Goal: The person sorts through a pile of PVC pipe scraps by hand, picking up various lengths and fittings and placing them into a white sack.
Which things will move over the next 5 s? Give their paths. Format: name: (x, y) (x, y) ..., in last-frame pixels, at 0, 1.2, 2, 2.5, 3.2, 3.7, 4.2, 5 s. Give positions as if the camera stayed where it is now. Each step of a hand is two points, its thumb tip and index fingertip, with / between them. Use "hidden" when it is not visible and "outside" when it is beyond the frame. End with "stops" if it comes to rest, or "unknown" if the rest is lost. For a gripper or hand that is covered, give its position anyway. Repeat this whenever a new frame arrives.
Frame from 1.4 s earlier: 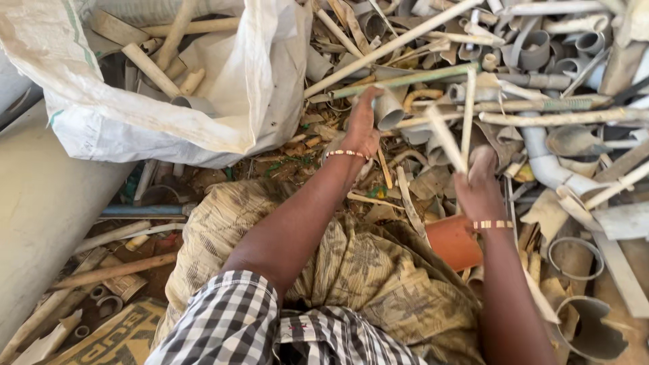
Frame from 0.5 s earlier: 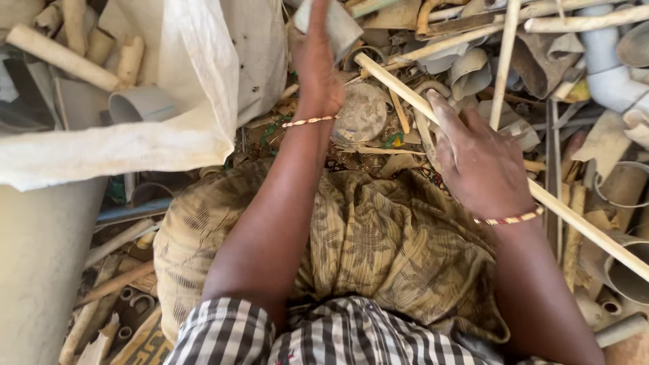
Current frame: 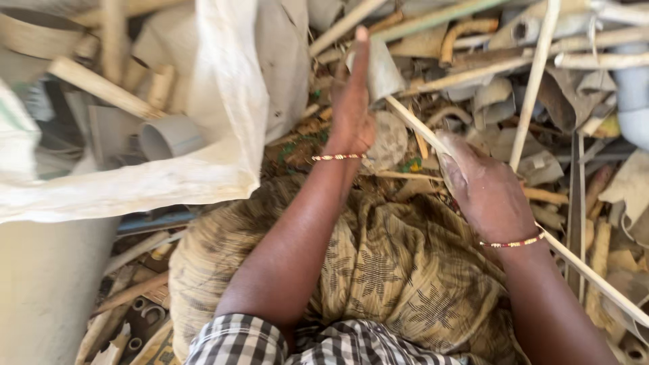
short grey PVC pipe piece: (377, 69) (393, 72) (406, 54) (406, 70) (405, 76) (378, 60) (388, 80) (423, 65)
long flat cream plastic strip: (527, 218) (486, 202) (498, 210) (503, 216) (498, 137) (537, 169) (571, 201) (531, 183)
left hand: (368, 40)/(365, 43) (403, 58)/(400, 41) (399, 54)/(402, 47) (421, 65)/(405, 58) (420, 96)/(400, 59) (370, 51)/(367, 46) (381, 57)/(385, 70) (426, 62)/(367, 22)
right hand: (455, 157)/(450, 129) (435, 158)/(429, 144) (456, 154)/(451, 137) (465, 147)/(468, 116) (473, 140)/(477, 123) (498, 134)/(499, 117) (481, 140)/(480, 120) (462, 139)/(466, 124)

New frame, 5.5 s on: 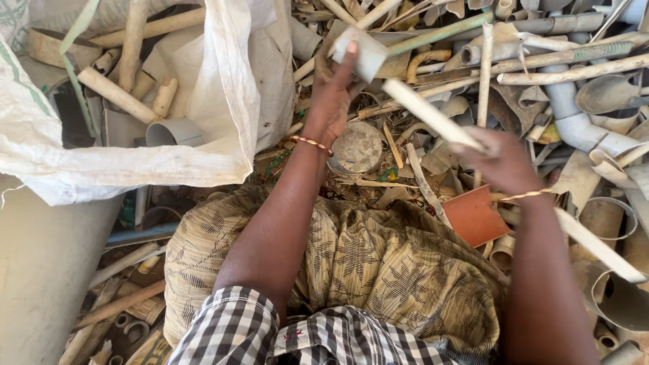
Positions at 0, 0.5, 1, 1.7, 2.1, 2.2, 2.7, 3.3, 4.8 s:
short grey PVC pipe piece: (360, 53) (352, 71) (360, 74) (346, 66) (344, 64) (347, 63) (345, 69) (371, 63) (357, 73)
long flat cream plastic strip: (514, 180) (490, 186) (479, 214) (488, 206) (486, 207) (498, 198) (478, 201) (484, 191) (535, 167)
left hand: (355, 54)/(336, 40) (333, 54)/(347, 57) (351, 55)/(346, 56) (333, 48)/(330, 41) (330, 45)/(329, 40) (327, 45)/(331, 41) (353, 51)/(357, 53) (362, 58)/(355, 52) (346, 46)/(336, 45)
right hand: (450, 147)/(448, 139) (463, 150)/(455, 125) (421, 156)/(404, 127) (422, 157)/(406, 121) (425, 159)/(408, 127) (430, 158)/(415, 128) (413, 160)/(398, 128) (418, 153)/(406, 120) (501, 130)/(506, 114)

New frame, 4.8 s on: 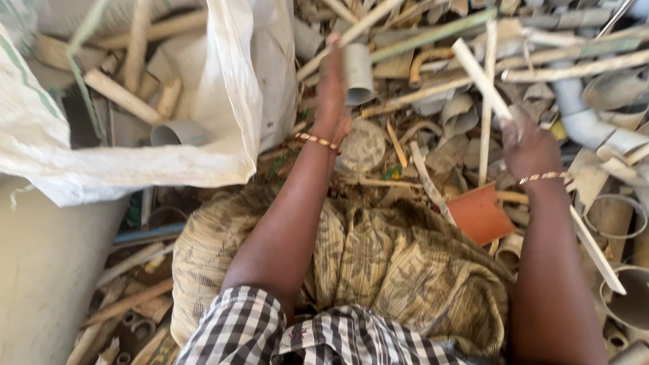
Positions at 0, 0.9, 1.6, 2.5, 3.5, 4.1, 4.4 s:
short grey PVC pipe piece: (356, 74) (355, 108) (352, 135) (361, 137) stops
long flat cream plastic strip: (538, 165) (433, 165) stops
small wooden-handled knife: hidden hidden (416, 141) (389, 139) (375, 147) (380, 146) (384, 136)
left hand: (344, 47)/(335, 47) (346, 77)/(337, 83) (359, 149)/(346, 116) (366, 157)/(348, 128) (362, 159)/(347, 128) stops
right hand: (503, 128)/(508, 112) (375, 164)/(384, 171) (407, 151)/(418, 140) (383, 146)/(388, 141) (375, 154)/(377, 147) stops

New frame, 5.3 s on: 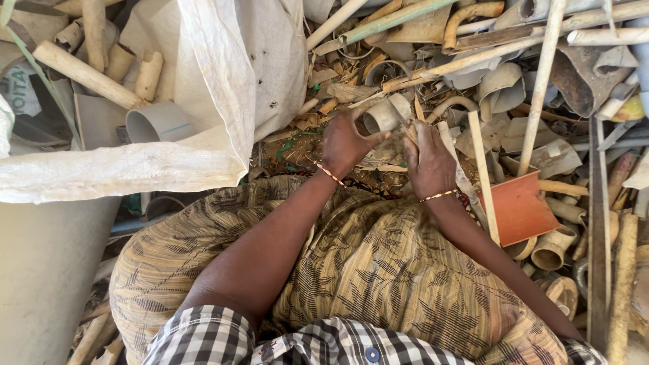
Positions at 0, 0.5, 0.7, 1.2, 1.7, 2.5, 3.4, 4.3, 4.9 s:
small wooden-handled knife: (407, 127) (411, 122) (410, 128) (410, 122) (414, 129) (393, 139) (395, 138) (413, 118) (397, 138)
right hand: (402, 141)/(408, 131) (408, 142)/(410, 143) (409, 142)/(412, 127) (409, 146)/(416, 146) (410, 145)/(413, 143) (409, 142)/(412, 138) (397, 144)/(403, 128) (411, 140)/(416, 137) (409, 142)/(408, 137)

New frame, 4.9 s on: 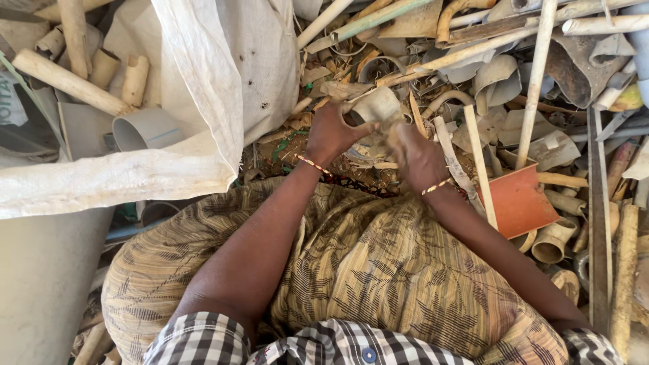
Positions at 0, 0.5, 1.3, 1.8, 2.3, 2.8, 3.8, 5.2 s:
short grey PVC pipe piece: (373, 108) (376, 113) (376, 111) (392, 116) (377, 112) (377, 112) (380, 113) (375, 109)
small wooden-handled knife: (391, 132) (399, 128) (417, 115) (417, 91) (400, 134) (382, 139) (383, 141) (393, 134)
left hand: (379, 128)/(349, 111) (382, 139)/(354, 110) (376, 143)/(358, 94) (391, 116)/(383, 94) (369, 121)/(361, 124) (375, 131)/(368, 134) (377, 135)/(364, 129) (364, 119)/(368, 117)
right hand: (403, 135)/(402, 130) (400, 132)/(405, 121) (408, 120)/(411, 116) (409, 102)/(409, 102) (401, 131)/(404, 130) (390, 140)/(392, 133) (393, 137)/(397, 137) (398, 139)/(396, 142)

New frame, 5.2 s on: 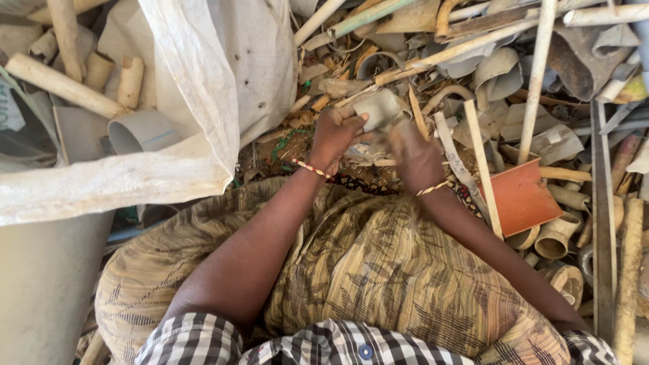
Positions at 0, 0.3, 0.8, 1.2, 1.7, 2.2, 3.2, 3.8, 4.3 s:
small wooden-handled knife: (396, 134) (384, 141) (390, 135) (399, 125) (389, 135) (377, 143) (378, 137) (408, 103) (394, 129)
left hand: (365, 120)/(370, 117) (364, 116)/(367, 123) (358, 114)/(363, 114) (355, 114)/(359, 115) (353, 114)/(357, 115) (351, 113)/(355, 116) (357, 114)/(359, 114) (374, 131)/(371, 122) (370, 124)/(369, 115)
right hand: (400, 138)/(398, 142) (391, 140)/(393, 129) (390, 142)/(392, 136) (392, 133)/(399, 127) (389, 147)/(395, 152) (390, 140)/(391, 143) (393, 135)/(395, 135) (400, 118)/(400, 118) (388, 141)/(395, 131)

